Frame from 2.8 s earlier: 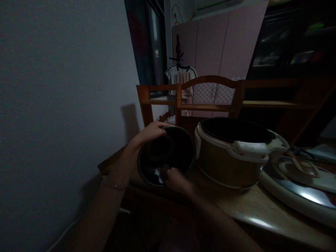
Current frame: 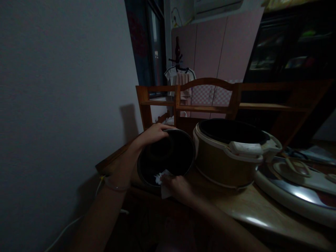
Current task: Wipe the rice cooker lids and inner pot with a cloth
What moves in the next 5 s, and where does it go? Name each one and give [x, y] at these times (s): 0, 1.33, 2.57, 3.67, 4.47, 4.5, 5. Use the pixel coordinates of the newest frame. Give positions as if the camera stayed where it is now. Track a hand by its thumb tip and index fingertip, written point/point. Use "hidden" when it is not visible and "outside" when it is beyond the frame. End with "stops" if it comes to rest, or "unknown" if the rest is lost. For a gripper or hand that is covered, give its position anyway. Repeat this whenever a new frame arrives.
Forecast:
black inner pot: [166, 158] [166, 157] [165, 157] [165, 158] [158, 155] [158, 155] [162, 149]
small white cloth: [164, 182] [158, 174] [159, 175] [170, 180] [166, 176] [166, 176] [165, 173]
left hand: [168, 136]/[179, 131] [168, 136]/[179, 131] [166, 134]/[176, 129] [169, 135]/[177, 130] [161, 127]/[160, 122] [160, 128]/[158, 122] [143, 153]/[135, 140]
right hand: [170, 186]/[161, 179] [165, 178]/[158, 175] [164, 179]/[160, 178] [179, 186]/[168, 179] [170, 185]/[162, 177] [170, 185]/[161, 178] [170, 179]/[163, 172]

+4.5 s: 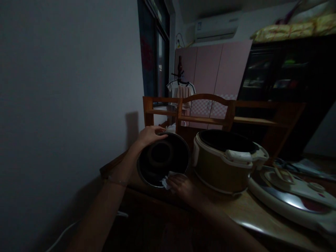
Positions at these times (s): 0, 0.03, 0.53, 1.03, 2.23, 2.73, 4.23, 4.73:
small white cloth: [169, 180] [168, 180] [168, 177] [163, 181] [165, 179] [169, 174] [145, 171] [146, 171]
left hand: [168, 135]/[166, 131] [166, 135]/[164, 131] [149, 158]/[143, 145] [146, 156]/[143, 144] [152, 143]/[163, 134] [157, 138]/[165, 131] [163, 138]/[165, 133] [166, 140]/[169, 135]
right hand: [173, 189]/[165, 181] [172, 190]/[165, 182] [173, 183]/[166, 177] [167, 188]/[162, 183] [167, 185]/[163, 184] [171, 178]/[169, 179] [147, 168]/[143, 175] [147, 169]/[142, 177]

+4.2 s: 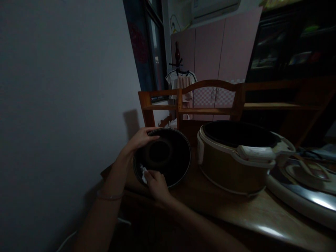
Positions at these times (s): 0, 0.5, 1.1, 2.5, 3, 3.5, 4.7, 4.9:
small white cloth: [144, 174] [144, 174] [155, 185] [164, 186] [163, 185] [166, 186] [179, 180] [179, 181]
left hand: [161, 137]/[163, 130] [163, 138]/[167, 132] [162, 137]/[169, 131] [168, 130]/[170, 132] [166, 128]/[168, 130] [167, 128]/[169, 131] [178, 133]/[179, 133] [178, 133]/[179, 133]
right hand: [146, 171]/[143, 178] [145, 173]/[141, 181] [156, 184]/[153, 183] [165, 191]/[161, 182] [163, 191]/[160, 182] [165, 189]/[164, 185] [184, 187]/[178, 178] [184, 186]/[178, 178]

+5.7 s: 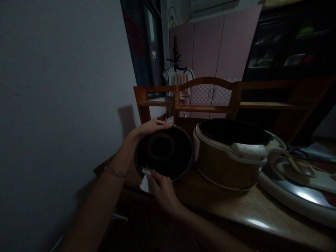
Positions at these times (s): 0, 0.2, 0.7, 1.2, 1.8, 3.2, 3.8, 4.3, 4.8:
black inner pot: [164, 153] [164, 153] [160, 152] [158, 155] [156, 161] stops
small white cloth: [146, 179] [147, 179] [153, 177] [129, 185] [133, 180] [153, 191] [157, 189] [128, 179] [130, 183]
left hand: [172, 127]/[174, 128] [170, 127]/[172, 128] [155, 132]/[164, 124] unknown
right hand: [152, 176]/[147, 169] [151, 177]/[147, 173] [155, 187]/[150, 175] [133, 199]/[128, 183] [135, 192]/[132, 177] [160, 199]/[151, 190] [166, 198]/[158, 193] [131, 182]/[129, 170] [134, 189]/[129, 176]

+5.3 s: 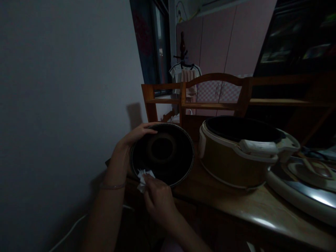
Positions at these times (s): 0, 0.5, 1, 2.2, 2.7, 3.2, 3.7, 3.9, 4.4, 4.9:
black inner pot: [163, 155] [163, 154] [163, 155] [170, 156] [170, 157] [173, 157] [171, 157] stops
small white cloth: [144, 179] [150, 182] [158, 183] [183, 172] [186, 162] [185, 166] [175, 177] [172, 177] [168, 183] [173, 183]
left hand: [159, 133]/[165, 124] [162, 131]/[167, 124] [163, 133]/[168, 124] [165, 136]/[178, 126] [165, 137]/[179, 127] [172, 137]/[186, 128] [169, 137]/[181, 127] [168, 137]/[181, 127] [171, 140]/[187, 130] [169, 140]/[185, 130]
right hand: [147, 191]/[142, 175] [153, 196]/[148, 179] [162, 197]/[156, 183] [187, 180]/[182, 176] [188, 171]/[184, 160] [187, 176]/[182, 167] [179, 182]/[177, 180] [177, 184]/[174, 181] [170, 194]/[164, 182] [177, 196]/[171, 183]

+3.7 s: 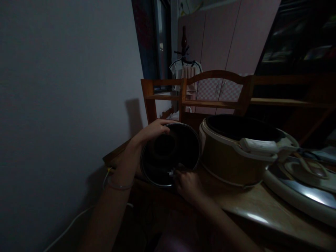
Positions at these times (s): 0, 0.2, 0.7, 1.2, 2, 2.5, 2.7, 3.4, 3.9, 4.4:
small white cloth: [174, 174] [170, 174] [166, 179] [171, 179] [182, 172] [165, 183] [164, 181] [168, 184] [157, 182] [155, 179]
right hand: [177, 179]/[175, 176] [175, 180]/[172, 178] [168, 191]/[163, 179] [175, 193]/[170, 180] [184, 182]/[180, 177] [168, 182]/[161, 175] [167, 180]/[161, 172] [171, 184]/[164, 178] [162, 181]/[155, 173] [159, 181]/[152, 174]

